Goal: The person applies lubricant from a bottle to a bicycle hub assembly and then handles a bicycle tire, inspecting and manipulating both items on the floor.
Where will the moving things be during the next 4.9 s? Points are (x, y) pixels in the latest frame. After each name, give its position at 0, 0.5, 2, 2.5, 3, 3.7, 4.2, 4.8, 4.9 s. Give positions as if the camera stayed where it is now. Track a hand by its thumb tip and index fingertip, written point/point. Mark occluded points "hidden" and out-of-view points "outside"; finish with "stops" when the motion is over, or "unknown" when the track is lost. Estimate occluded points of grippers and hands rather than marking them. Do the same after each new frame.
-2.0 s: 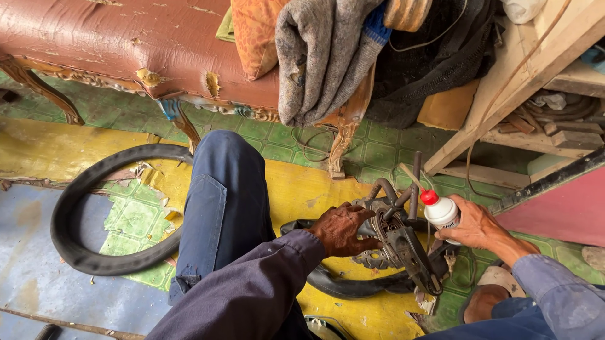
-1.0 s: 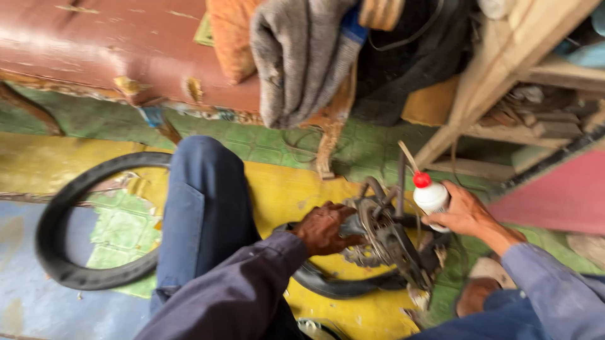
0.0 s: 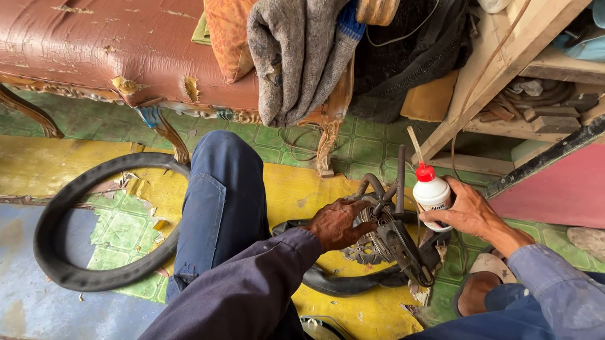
white squeeze bottle with red cap: (433, 197) (432, 201) (455, 233) (450, 232) (448, 214) (434, 208) (432, 207) (428, 201) (427, 200)
left hand: (376, 227)/(368, 201) (376, 225)/(371, 204) (354, 221)/(354, 198) (362, 224)/(365, 199) (361, 227)/(360, 204) (367, 228)/(358, 198) (366, 224)/(357, 197) (388, 214)/(370, 184) (398, 212)/(375, 177)
right hand: (424, 218)/(436, 188) (424, 223)/(435, 189) (456, 257)/(460, 223) (455, 257)/(455, 227) (439, 234)/(451, 206) (428, 231)/(438, 195) (425, 230)/(436, 196) (420, 230)/(426, 187) (418, 229)/(425, 185)

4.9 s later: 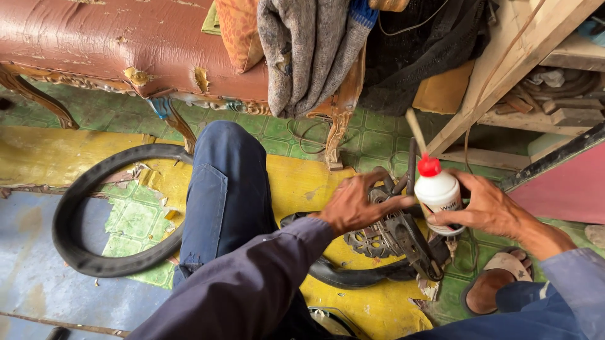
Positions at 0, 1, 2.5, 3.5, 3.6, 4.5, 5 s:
white squeeze bottle with red cap: (439, 195) (332, 89) (451, 181) (469, 204) stops
left hand: (408, 206)/(385, 171) (349, 48)/(342, 57) (391, 204)/(368, 184) (371, 236)/(361, 219) (373, 236)/(364, 218) (372, 205)/(367, 176) (369, 205)/(365, 179)

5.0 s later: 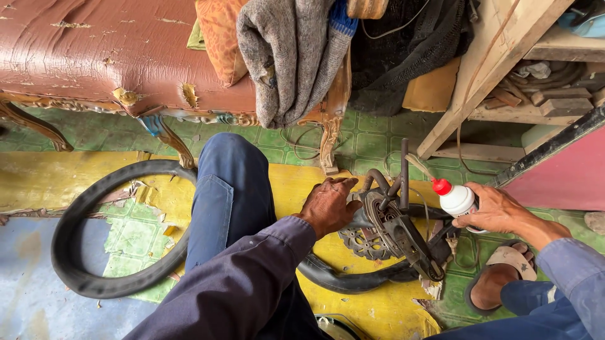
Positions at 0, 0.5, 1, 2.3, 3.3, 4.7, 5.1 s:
white squeeze bottle with red cap: (458, 202) (456, 202) (458, 203) (449, 190) (461, 191) (467, 203) (469, 205)
left hand: (358, 206)/(353, 180) (359, 206)/(354, 181) (359, 206)/(354, 180) (364, 178)/(363, 179) (358, 177)/(342, 188) (498, 47)/(469, 67) (543, 49)/(514, 70)
right hand: (456, 226)/(462, 188) (455, 227)/(460, 190) (456, 227)/(461, 191) (441, 214)/(451, 175) (456, 216)/(466, 178) (466, 227)/(471, 192) (469, 230)/(474, 198)

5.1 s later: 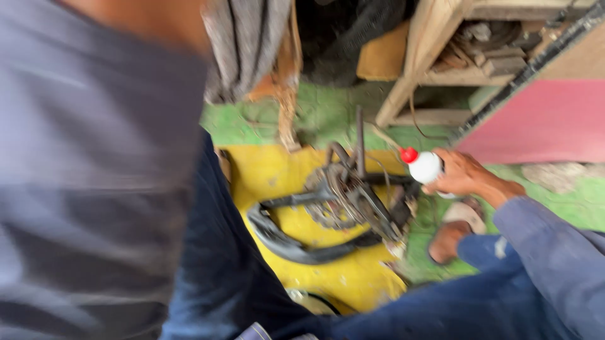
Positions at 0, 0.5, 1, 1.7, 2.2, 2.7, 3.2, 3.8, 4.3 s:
white squeeze bottle with red cap: (427, 168) (427, 175) (423, 178) (416, 180) (410, 177) (408, 176) (415, 181) (416, 141) (418, 131)
left hand: outside/(448, 21) (329, 160)/(318, 165) (307, 155)/(305, 154) (300, 155)/(294, 156) (299, 162)/(292, 165) (298, 175)/(290, 173) (301, 176)/(293, 174) (307, 171)/(300, 169) (303, 168)/(297, 167)
right hand: (428, 192)/(431, 161) (430, 198)/(429, 170) (428, 200)/(424, 177) (426, 203)/(422, 174) (423, 198)/(421, 174) (421, 195)/(418, 169) (422, 202)/(425, 174) (406, 156)/(415, 136) (405, 143)/(413, 125)

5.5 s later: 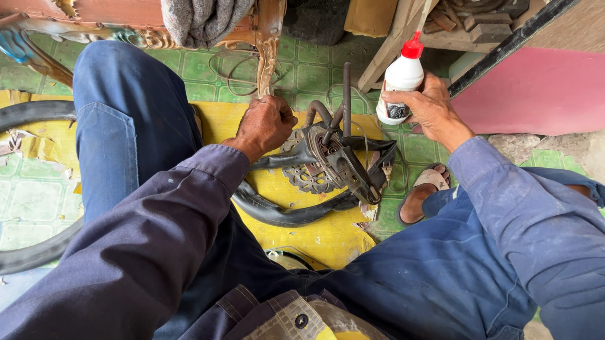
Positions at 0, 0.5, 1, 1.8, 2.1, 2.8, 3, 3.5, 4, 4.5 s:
white squeeze bottle with red cap: (401, 86) (403, 83) (406, 81) (403, 84) (405, 83) (404, 90) (406, 94) (406, 121) (399, 157) (394, 153)
left hand: (293, 120)/(288, 120) (293, 121)/(287, 120) (292, 121)/(287, 121) (292, 122)/(287, 122) (294, 121)/(289, 120) (294, 128)/(288, 126) (290, 130)/(285, 129) (286, 133)/(281, 133) (286, 135)/(281, 136) (285, 136)/(279, 137)
right hand: (386, 98)/(392, 80) (386, 94)/(395, 76) (390, 92)/(399, 75) (388, 95)/(398, 74) (390, 96)/(398, 78) (389, 99)/(403, 84) (391, 102)/(408, 91) (398, 138)/(417, 107) (406, 175)/(405, 156) (402, 173)/(403, 150)

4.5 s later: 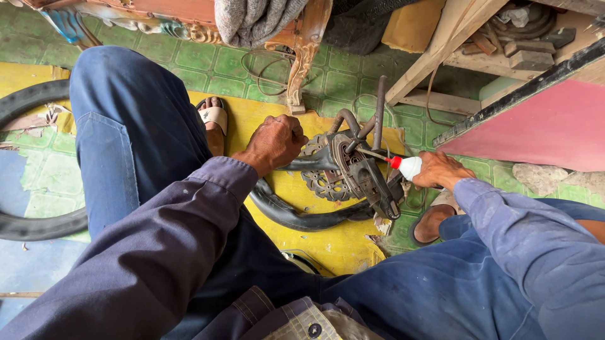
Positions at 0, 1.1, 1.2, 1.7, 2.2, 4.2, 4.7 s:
white squeeze bottle with red cap: (410, 167) (422, 171) (431, 155) (431, 96) (243, 63) (68, 79) (152, 26)
left hand: (306, 142)/(299, 142) (308, 140)/(306, 139) (310, 139)/(306, 137) (318, 139)/(306, 134) (275, 99)/(245, 66) (106, 84)/(61, 89) (192, 47)/(151, 39)
right hand: (417, 188)/(420, 165) (415, 185)/(424, 162) (423, 168)/(429, 148) (418, 111)/(427, 83) (247, 97)/(244, 73) unknown

